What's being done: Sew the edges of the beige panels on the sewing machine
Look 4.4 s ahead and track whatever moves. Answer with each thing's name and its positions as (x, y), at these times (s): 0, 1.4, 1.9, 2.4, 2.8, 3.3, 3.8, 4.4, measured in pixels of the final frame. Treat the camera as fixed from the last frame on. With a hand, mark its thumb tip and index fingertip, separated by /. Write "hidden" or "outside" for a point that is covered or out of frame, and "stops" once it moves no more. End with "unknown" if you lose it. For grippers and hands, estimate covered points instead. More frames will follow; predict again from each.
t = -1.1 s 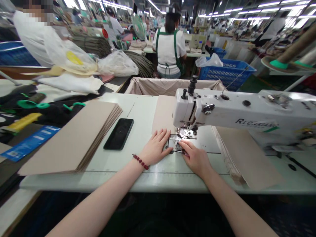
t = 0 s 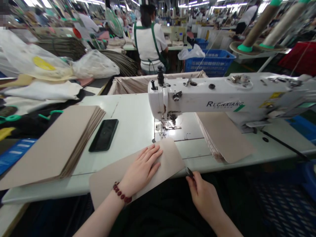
beige panel: (137, 172) (42, 143) (60, 141) (50, 142) stops
beige panel: (223, 135) hidden hidden (142, 182) (140, 167) (149, 164) (150, 165) (150, 156)
thread snips: (190, 173) hidden hidden hidden (164, 141) (166, 141) (166, 141) (167, 143)
left hand: (160, 165)/(163, 152) (31, 124)/(38, 125) (75, 134)/(59, 122) (149, 174)/(155, 153) (149, 166)/(150, 146) (154, 152)/(157, 135) (153, 150)/(156, 134) (151, 146)/(155, 134)

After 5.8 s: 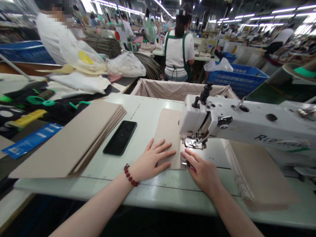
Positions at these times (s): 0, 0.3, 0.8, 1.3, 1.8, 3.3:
beige panel: (169, 135) (169, 129) (170, 121) (170, 120) (171, 121) (147, 197)
thread snips: (188, 165) (187, 165) (188, 164) (188, 164) (188, 164) (209, 218)
left hand: (170, 164)/(177, 152) (170, 164)/(176, 152) (171, 160)/(174, 145) (171, 160)/(174, 144) (171, 160)/(172, 142) (181, 199)/(192, 185)
right hand: (192, 165)/(183, 152) (191, 165)/(183, 153) (191, 165)/(183, 153) (191, 166)/(183, 153) (190, 165)/(183, 153) (210, 229)/(210, 232)

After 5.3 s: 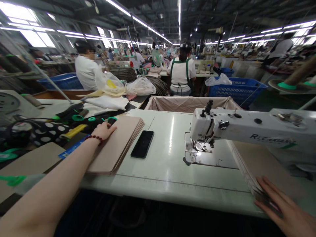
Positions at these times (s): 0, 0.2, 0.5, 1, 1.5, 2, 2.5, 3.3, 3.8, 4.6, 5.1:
beige panel: (264, 168) (268, 170) (239, 181) (185, 198) (182, 184) (182, 182) (182, 181) (181, 164) (182, 151) (181, 135) (181, 128)
thread snips: hidden (276, 195) (223, 230) (201, 182) (200, 171) (200, 170) (200, 170) stops
left hand: (121, 124)/(113, 129) (123, 122)/(115, 124) (175, 158)/(178, 149) (186, 180)/(190, 163) unknown

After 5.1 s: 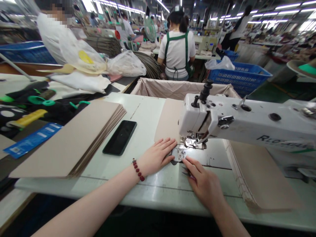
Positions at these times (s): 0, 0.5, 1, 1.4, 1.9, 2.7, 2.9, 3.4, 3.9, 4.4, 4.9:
beige panel: (169, 120) (169, 119) (169, 119) (169, 120) (159, 153) (151, 205) (151, 204) (159, 208) outside outside outside
thread snips: (189, 174) (189, 174) (189, 175) (188, 174) (188, 171) (215, 219) (214, 216) (228, 220) outside outside outside
left hand: (175, 158)/(178, 143) (175, 157)/(179, 142) (175, 157)/(179, 142) (175, 157)/(179, 142) (167, 149)/(168, 139) (170, 201)/(183, 188) (170, 202)/(182, 187) (176, 236)/(189, 205) outside outside outside
right hand: (192, 175)/(184, 160) (192, 175)/(184, 161) (192, 175)/(183, 161) (191, 174)/(184, 161) (192, 175)/(185, 163) (214, 228)/(214, 232) (213, 223)/(214, 228) (218, 220)/(216, 204) outside outside outside

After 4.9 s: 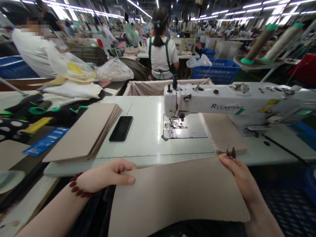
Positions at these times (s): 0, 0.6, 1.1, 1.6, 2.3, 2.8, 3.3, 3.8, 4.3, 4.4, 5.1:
beige panel: (178, 192) (179, 187) (81, 108) (85, 129) (82, 131) stops
beige panel: (223, 132) (223, 132) (223, 132) (223, 132) (222, 132) (160, 169) (156, 154) (158, 156) (158, 155) (158, 155) (157, 144)
thread snips: (231, 155) (231, 152) (216, 154) (217, 155) (236, 155) (172, 170) (174, 137) stops
left hand: (135, 180)/(136, 183) (133, 165)/(131, 167) (15, 108)/(22, 98) (79, 153)/(89, 144) (123, 155)/(129, 144) (170, 159)/(175, 146) (164, 145)/(167, 134) (162, 141)/(165, 130) (162, 140)/(165, 129) stops
right hand: (221, 156)/(219, 160) (220, 158)/(218, 159) (207, 158)/(201, 157) (208, 155)/(207, 154) (236, 155)/(230, 147) (167, 173)/(162, 168) (179, 138)/(171, 130) stops

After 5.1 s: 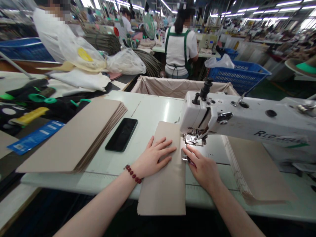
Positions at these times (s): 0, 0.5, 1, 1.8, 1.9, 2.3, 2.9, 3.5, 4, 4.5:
beige panel: (164, 164) (168, 147) (169, 135) (170, 120) (170, 118) (169, 117) (169, 118) (170, 120) (143, 177) (161, 185)
thread snips: (187, 160) (187, 160) (187, 160) (188, 160) (188, 160) (188, 160) (188, 160) (188, 160) outside (223, 215)
left hand: (170, 158)/(177, 149) (170, 158)/(177, 149) (170, 158)/(177, 149) (175, 156)/(180, 143) (175, 153)/(180, 141) (176, 152)/(180, 139) (176, 152)/(180, 139) (177, 152)/(177, 136) (150, 170)/(157, 156) (166, 184)/(175, 178)
right hand: (193, 161)/(184, 149) (192, 161)/(184, 149) (192, 161)/(184, 149) (192, 161)/(184, 149) (192, 161)/(184, 149) (192, 162)/(184, 149) (192, 161)/(184, 149) (192, 161)/(185, 149) outside/(187, 226) (222, 222)/(220, 221)

